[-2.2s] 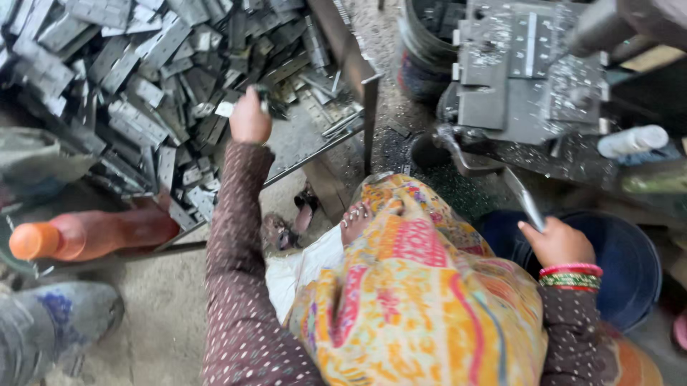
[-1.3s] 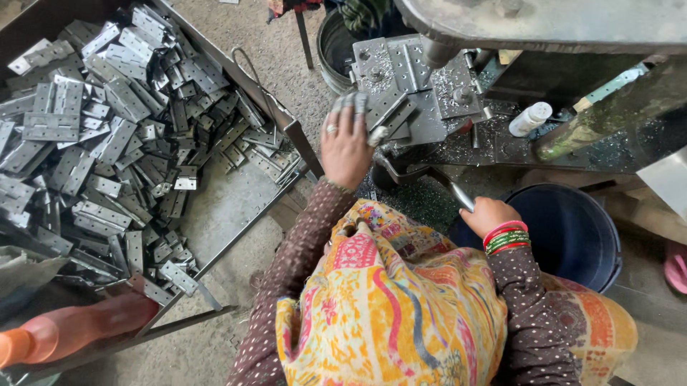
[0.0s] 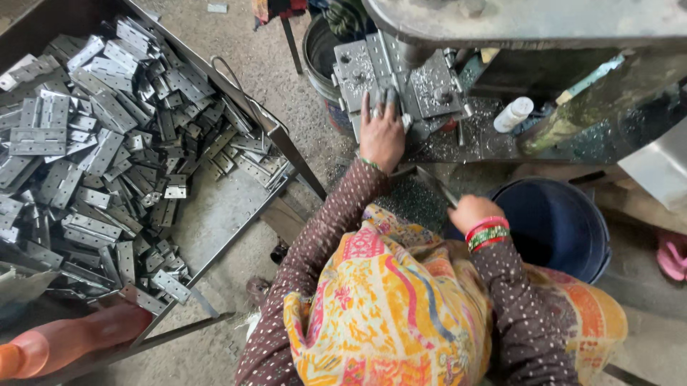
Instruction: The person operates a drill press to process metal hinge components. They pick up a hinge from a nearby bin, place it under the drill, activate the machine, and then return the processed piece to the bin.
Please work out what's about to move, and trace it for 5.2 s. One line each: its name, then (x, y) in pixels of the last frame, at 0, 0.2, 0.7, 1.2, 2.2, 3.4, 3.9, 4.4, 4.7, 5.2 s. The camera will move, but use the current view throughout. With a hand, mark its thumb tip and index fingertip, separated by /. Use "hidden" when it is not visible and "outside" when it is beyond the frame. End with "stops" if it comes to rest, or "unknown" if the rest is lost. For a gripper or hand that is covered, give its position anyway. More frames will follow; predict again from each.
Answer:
steel hinge: (386, 55) (383, 45) (384, 39) hidden hidden hidden hidden hidden hidden hidden
bunch of steel hinges: (393, 96) (393, 86) (394, 81) (392, 79) (406, 116) (398, 103) (399, 96) (397, 80) (394, 90) (396, 88)
left hand: (395, 132)/(392, 122) (396, 111)/(393, 86) (393, 115)/(392, 100) (394, 112)/(393, 95) (406, 151)/(407, 133) (405, 131)/(400, 109) (405, 129)/(398, 114) (401, 125)/(396, 111) (395, 123)/(393, 103) (401, 124)/(397, 109)
right hand: (451, 212)/(464, 213) (442, 212)/(453, 216) (452, 210)/(466, 210) (439, 212)/(453, 217) (448, 213)/(464, 216) (447, 215)/(462, 216) (438, 212)/(449, 216) (440, 207)/(455, 210) (446, 212)/(459, 211) (435, 213)/(449, 215)

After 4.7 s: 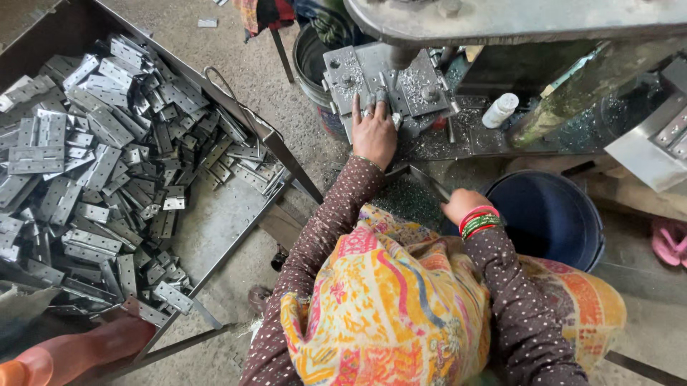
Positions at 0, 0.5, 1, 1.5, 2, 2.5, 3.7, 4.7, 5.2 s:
metal drill press lever handle: (433, 186) (428, 196) (433, 191) (431, 188) (449, 187) (449, 176) (451, 176) (438, 177) (434, 183)
bunch of steel hinges: (384, 90) (386, 89) (384, 70) (375, 62) stops
bunch of steel hinges: hidden hidden hidden hidden hidden (208, 156) (232, 159) (346, 128) (392, 115)
left hand: (387, 123)/(383, 103) (392, 123)/(387, 109) (388, 116)/(383, 105) (389, 100)/(381, 93) (326, 164)/(315, 152) (222, 157)/(209, 145) (251, 170)/(223, 161) (332, 141)/(327, 118) (398, 146)/(394, 126)
right hand: (443, 209)/(456, 208) (432, 211)/(446, 212) (433, 206)/(446, 208) (437, 207)/(451, 210) (446, 206)/(468, 209) (453, 201)/(476, 202) (456, 199)/(477, 202) (447, 199)/(462, 198) (446, 205)/(459, 202)

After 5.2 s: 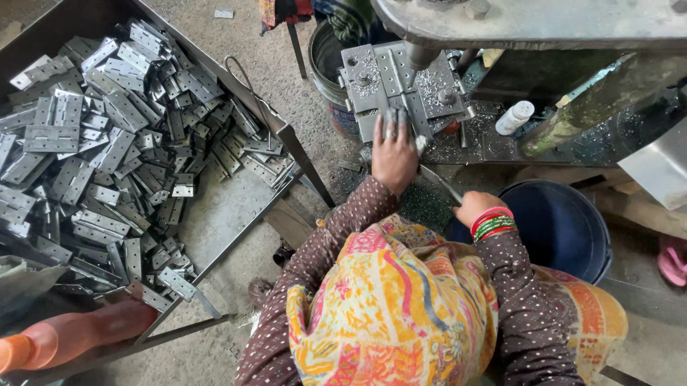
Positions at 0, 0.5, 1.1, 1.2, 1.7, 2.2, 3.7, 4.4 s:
metal drill press lever handle: (442, 186) (437, 192) (440, 190) (438, 194) (439, 187) (433, 197) (442, 193) (439, 190)
bunch of steel hinges: (395, 71) (395, 71) (387, 55) (388, 48) (384, 47) hidden hidden hidden
bunch of steel hinges: (405, 115) (397, 99) (397, 94) (398, 86) (394, 84) (391, 80) (401, 106) (406, 111)
left hand: (409, 146)/(406, 126) (400, 126)/(395, 106) (399, 116)/(395, 95) (401, 115)/(396, 99) (396, 123)/(394, 104) (393, 116)/(390, 108) (407, 120)/(410, 112) (409, 141)/(404, 124)
right hand: (454, 208)/(467, 206) (441, 210)/(456, 212) (447, 210)/(463, 214) (442, 211)/(459, 216) (449, 213)/(464, 215) (437, 212)/(450, 216) (445, 211)/(461, 214) (445, 211)/(461, 213)

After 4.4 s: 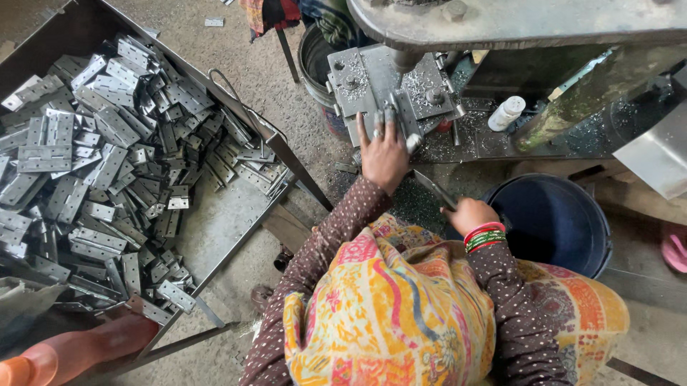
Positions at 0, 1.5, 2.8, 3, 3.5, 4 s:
metal drill press lever handle: (436, 191) (437, 192) (449, 194) (458, 191) (460, 185) (460, 182)
bunch of steel hinges: (397, 114) (388, 93) (379, 66) (373, 70) stops
left hand: (402, 143)/(396, 127) (391, 131)/(391, 118) (389, 122)/(388, 110) (343, 161)/(334, 142) (256, 153)/(261, 141) (251, 181)/(247, 168)
right hand: (443, 211)/(459, 213) (444, 214)/(460, 217) (444, 219)/(443, 206) (453, 205)/(472, 207) (465, 208)/(481, 209) (466, 206)/(484, 207)

